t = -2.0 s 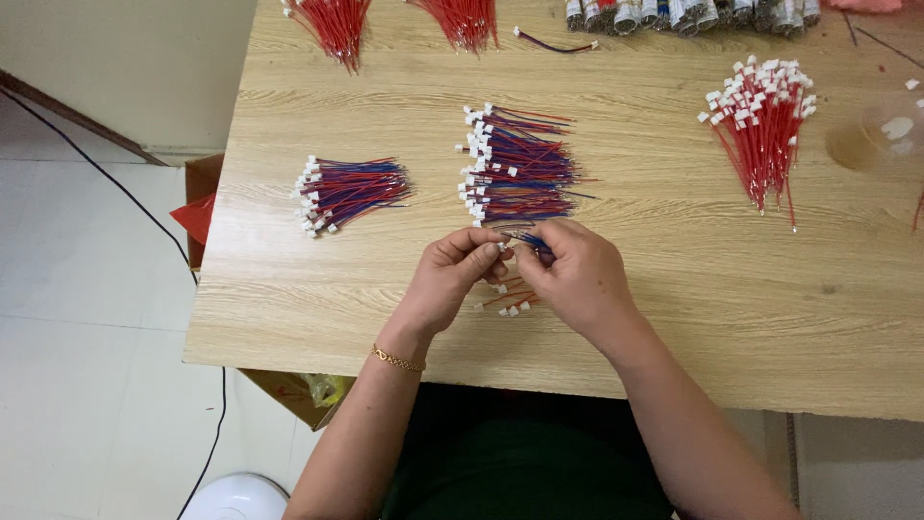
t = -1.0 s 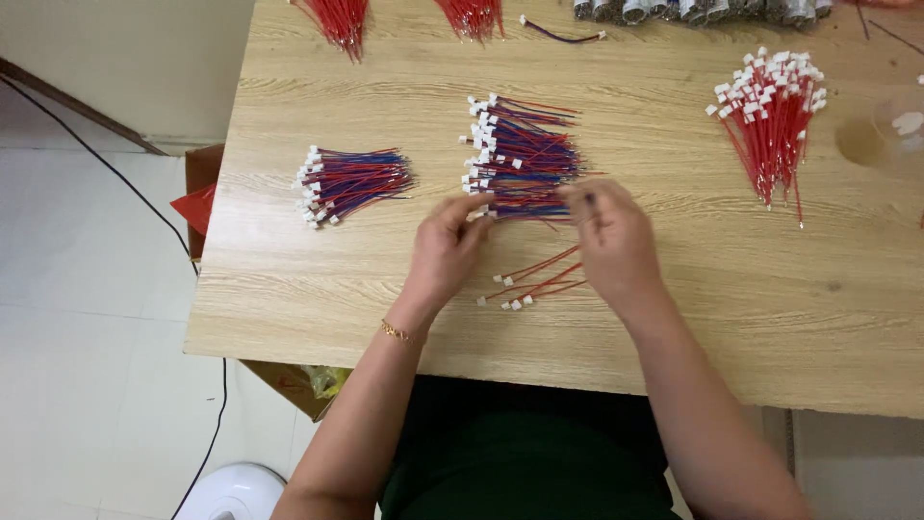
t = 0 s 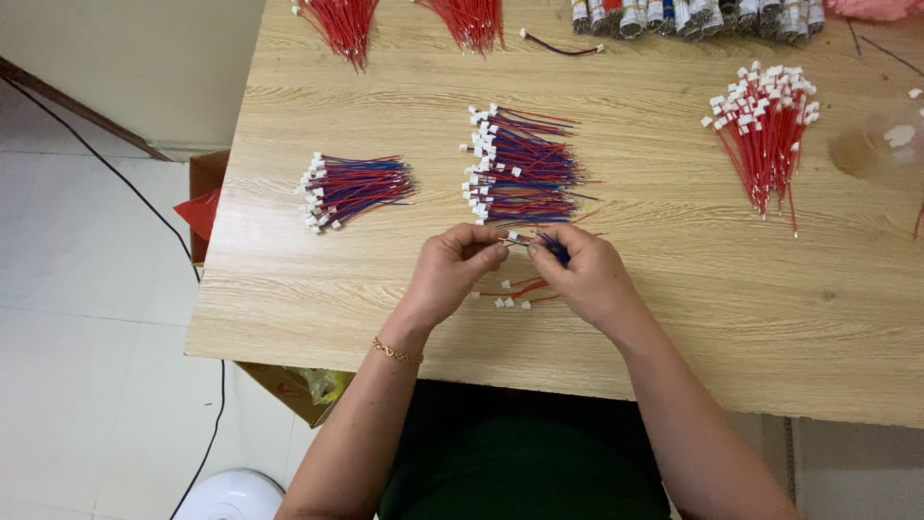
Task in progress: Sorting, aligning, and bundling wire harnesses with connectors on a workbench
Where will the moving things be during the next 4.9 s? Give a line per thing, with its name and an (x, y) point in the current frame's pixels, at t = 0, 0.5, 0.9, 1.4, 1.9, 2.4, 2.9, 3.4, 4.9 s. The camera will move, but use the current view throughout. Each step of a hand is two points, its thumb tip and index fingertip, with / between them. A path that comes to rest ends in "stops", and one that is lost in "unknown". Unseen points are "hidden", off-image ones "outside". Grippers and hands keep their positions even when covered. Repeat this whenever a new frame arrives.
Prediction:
bunch of blue wires: (556, 248) (548, 248) (548, 248) (544, 246) (542, 247) (591, 209) (557, 249) (557, 254) (544, 251)
red wire with white connector: (534, 280) (534, 280) (534, 280) (534, 280) (534, 280) (534, 280) (537, 281) (532, 252) (526, 247)
left hand: (506, 252)/(505, 235) (512, 254)/(510, 245) (499, 249)/(504, 234) (497, 249)/(502, 235) (500, 251)/(505, 238) (494, 239)/(496, 215) (508, 287)/(507, 277) (507, 261)/(510, 247) (505, 252)/(506, 224)
right hand: (536, 253)/(533, 245) (523, 255)/(525, 244) (527, 246)/(529, 236) (525, 251)/(530, 245) (524, 250)/(529, 244) (578, 201)/(561, 199) (543, 251)/(539, 246) (537, 255)/(536, 252) (527, 253)/(529, 250)

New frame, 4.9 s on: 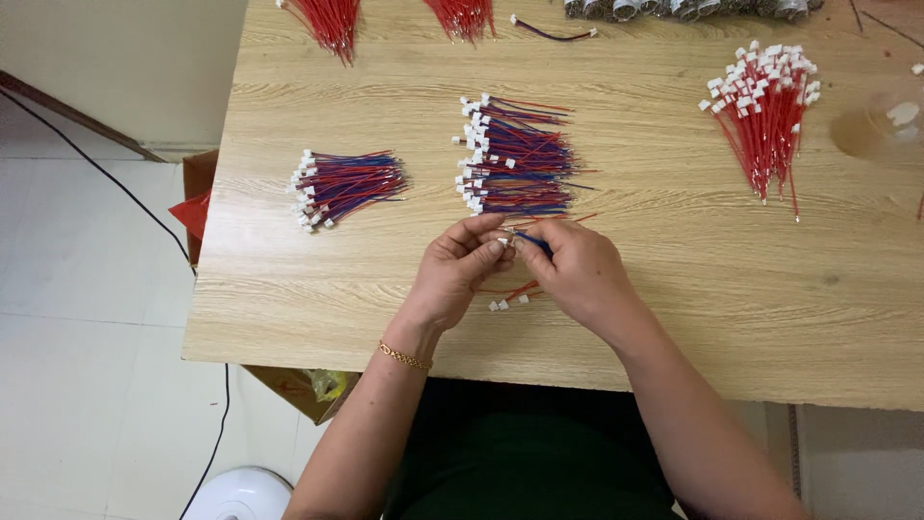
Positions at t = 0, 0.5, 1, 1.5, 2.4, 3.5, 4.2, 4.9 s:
bunch of blue wires: (539, 244) (538, 243) (529, 242) (626, 181) (555, 247) (553, 243) (542, 247) (538, 247)
red wire with white connector: (513, 244) (513, 244) (508, 243) (523, 223) hidden hidden hidden hidden
red wire with white connector: (508, 290) (508, 290) (508, 290) (508, 290) (512, 248) stops
left hand: (499, 245)/(500, 217) (500, 246)/(501, 220) (500, 245)/(500, 224) (477, 243)/(479, 226) (500, 247)/(503, 232) stops
right hand: (521, 246)/(524, 243) (519, 243)/(524, 241) (509, 239)/(513, 241) (610, 178)/(596, 174) (527, 249)/(528, 244) (528, 241)/(529, 236) (521, 247)/(527, 246) (521, 250)/(529, 247)

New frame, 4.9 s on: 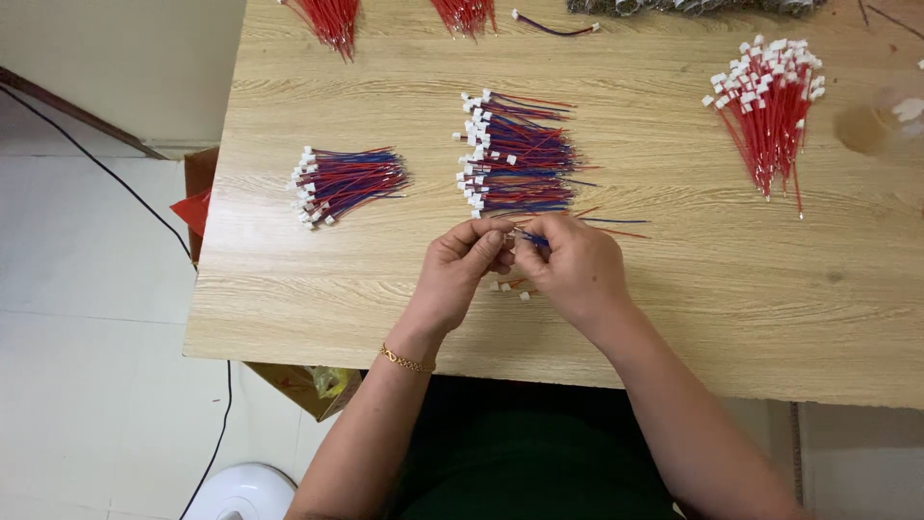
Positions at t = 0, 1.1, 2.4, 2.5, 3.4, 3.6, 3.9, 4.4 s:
bunch of blue wires: (537, 240) (574, 235) (550, 243) (550, 243) (541, 240) (551, 213) (574, 208) (553, 246)
red wire with white connector: (531, 293) (560, 302) (514, 239) (515, 239) (517, 237) (524, 225) (525, 230) hidden
red wire with white connector: (521, 278) (521, 278) (521, 278) (521, 278) (521, 278) (521, 278) (535, 273) (512, 251)
left hand: (499, 234)/(509, 224) (528, 303)/(528, 289) (496, 233)/(510, 222) (498, 234)/(511, 224) (510, 239)/(518, 228) (503, 229)/(510, 217) (508, 293)/(509, 261) (495, 260)/(502, 242)
right hand: (520, 244)/(528, 240) (547, 231)/(548, 226) (523, 242)/(529, 238) (522, 244)/(527, 239) (524, 239)/(528, 240) (535, 212)/(535, 217) (567, 213)/(563, 208) (531, 245)/(531, 241)

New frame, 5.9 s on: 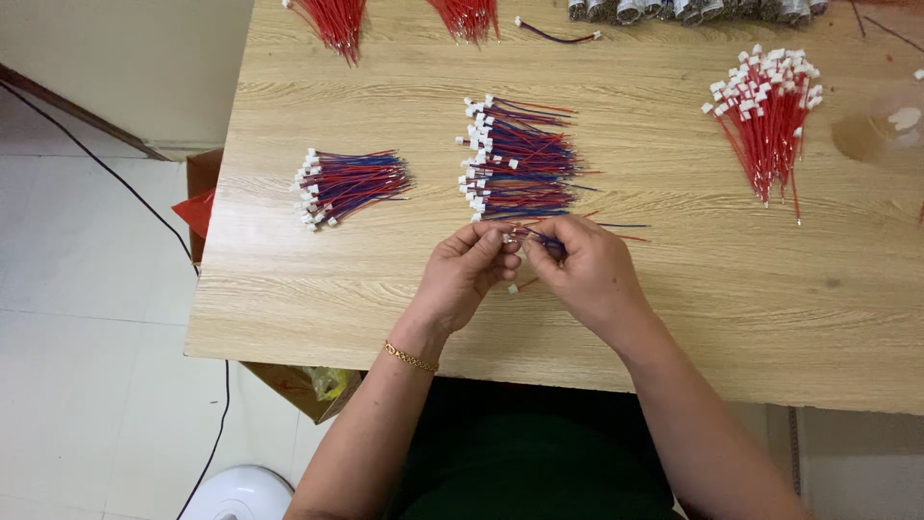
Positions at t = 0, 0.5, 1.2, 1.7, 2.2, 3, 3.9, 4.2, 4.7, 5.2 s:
red wire with white connector: (527, 283) (527, 283) (527, 283) (527, 283) (517, 256) (521, 240) (518, 239) (519, 242) (530, 241) (530, 243)
left hand: (495, 231)/(509, 227) (502, 235)/(513, 234) (509, 235)/(517, 235) (516, 273)/(512, 237) (506, 266)/(509, 252) (498, 241)/(503, 229) (500, 241)/(504, 232) (504, 244)/(509, 234) (486, 230)/(488, 220) (482, 242)/(490, 221)
right hand: (529, 243)/(534, 237) (530, 245)/(536, 240) (522, 244)/(529, 242) (560, 214)/(549, 204) (535, 240)/(534, 228) (536, 233)/(534, 228) (526, 242)/(530, 244) (523, 245)/(527, 247) (564, 208)/(550, 205) (566, 230)/(564, 223)

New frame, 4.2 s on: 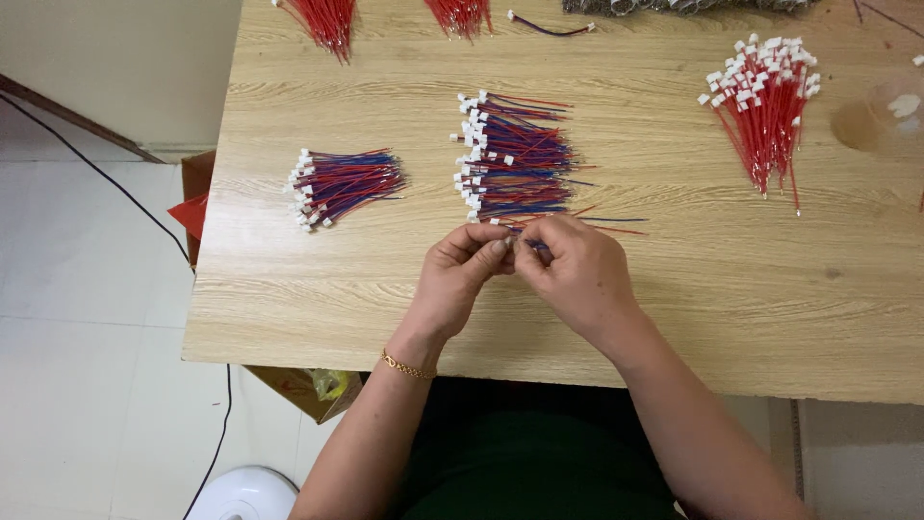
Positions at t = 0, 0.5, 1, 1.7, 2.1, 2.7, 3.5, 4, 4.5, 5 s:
single blue wire: hidden hidden (570, 225) (628, 244) (788, 226) (882, 224) (867, 243) stops
red wire with white connector: (513, 243) (525, 240) (526, 243) (535, 248) (535, 248) (535, 248) (526, 246) (511, 245) (514, 247) (501, 242)
left hand: (499, 244)/(505, 233) (481, 229)/(483, 219) (478, 241)/(486, 220) (495, 243)/(496, 233) (488, 247)/(490, 223) (494, 243)/(494, 223) (496, 246)/(498, 230) (465, 239)/(464, 214) (466, 240)/(467, 219) (473, 245)/(478, 228)
right hand: (518, 245)/(522, 247) (559, 206)/(545, 203) (562, 228)/(560, 221) (613, 239)/(613, 232) (765, 217)/(768, 215) (868, 214)/(875, 211) (529, 261)/(532, 221) (552, 231)/(555, 218) (561, 211)/(565, 201) (518, 242)/(520, 228)

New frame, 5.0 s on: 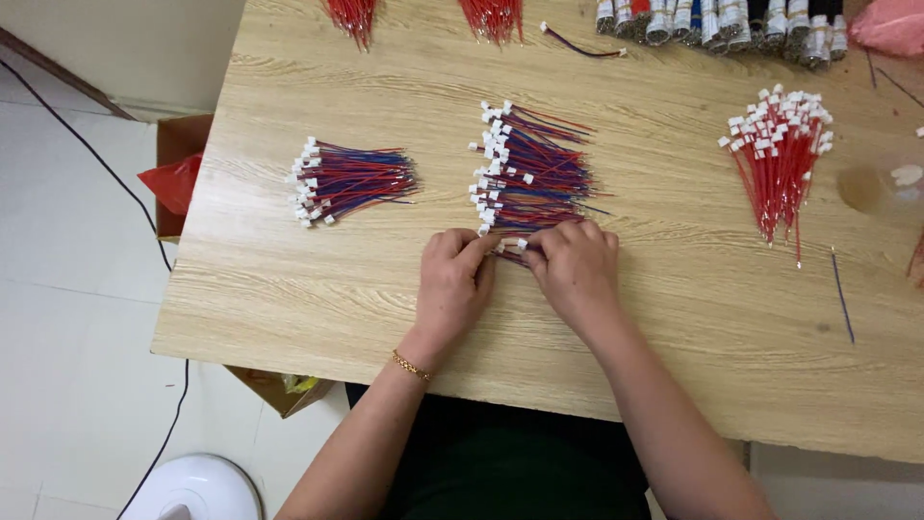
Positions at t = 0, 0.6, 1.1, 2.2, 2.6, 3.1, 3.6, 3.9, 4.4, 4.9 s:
large pile of red and blue wire harnesses: (531, 168) (531, 168) (531, 168) (528, 169) (557, 157) (548, 204) (543, 227) stops
red wire with white connector: (517, 259) (520, 279) (499, 265) (520, 258) hidden hidden hidden hidden hidden hidden
left hand: (488, 258)/(496, 242) (480, 260)/(489, 241) (474, 266)/(481, 236) (478, 258)/(483, 225) (502, 151)/(476, 102) (545, 134)/(539, 87) (531, 141)/(528, 94) (500, 136)/(498, 116) (506, 133)/(502, 113) (481, 153)/(476, 125)
right hand: (530, 258)/(534, 244) (535, 242)/(540, 235) (511, 252)/(518, 238) (516, 191)/(526, 159) (557, 142)/(577, 108) (553, 153)/(566, 116) (650, 91)/(654, 62) (801, 14)/outside (809, 1)/(823, 13) outside

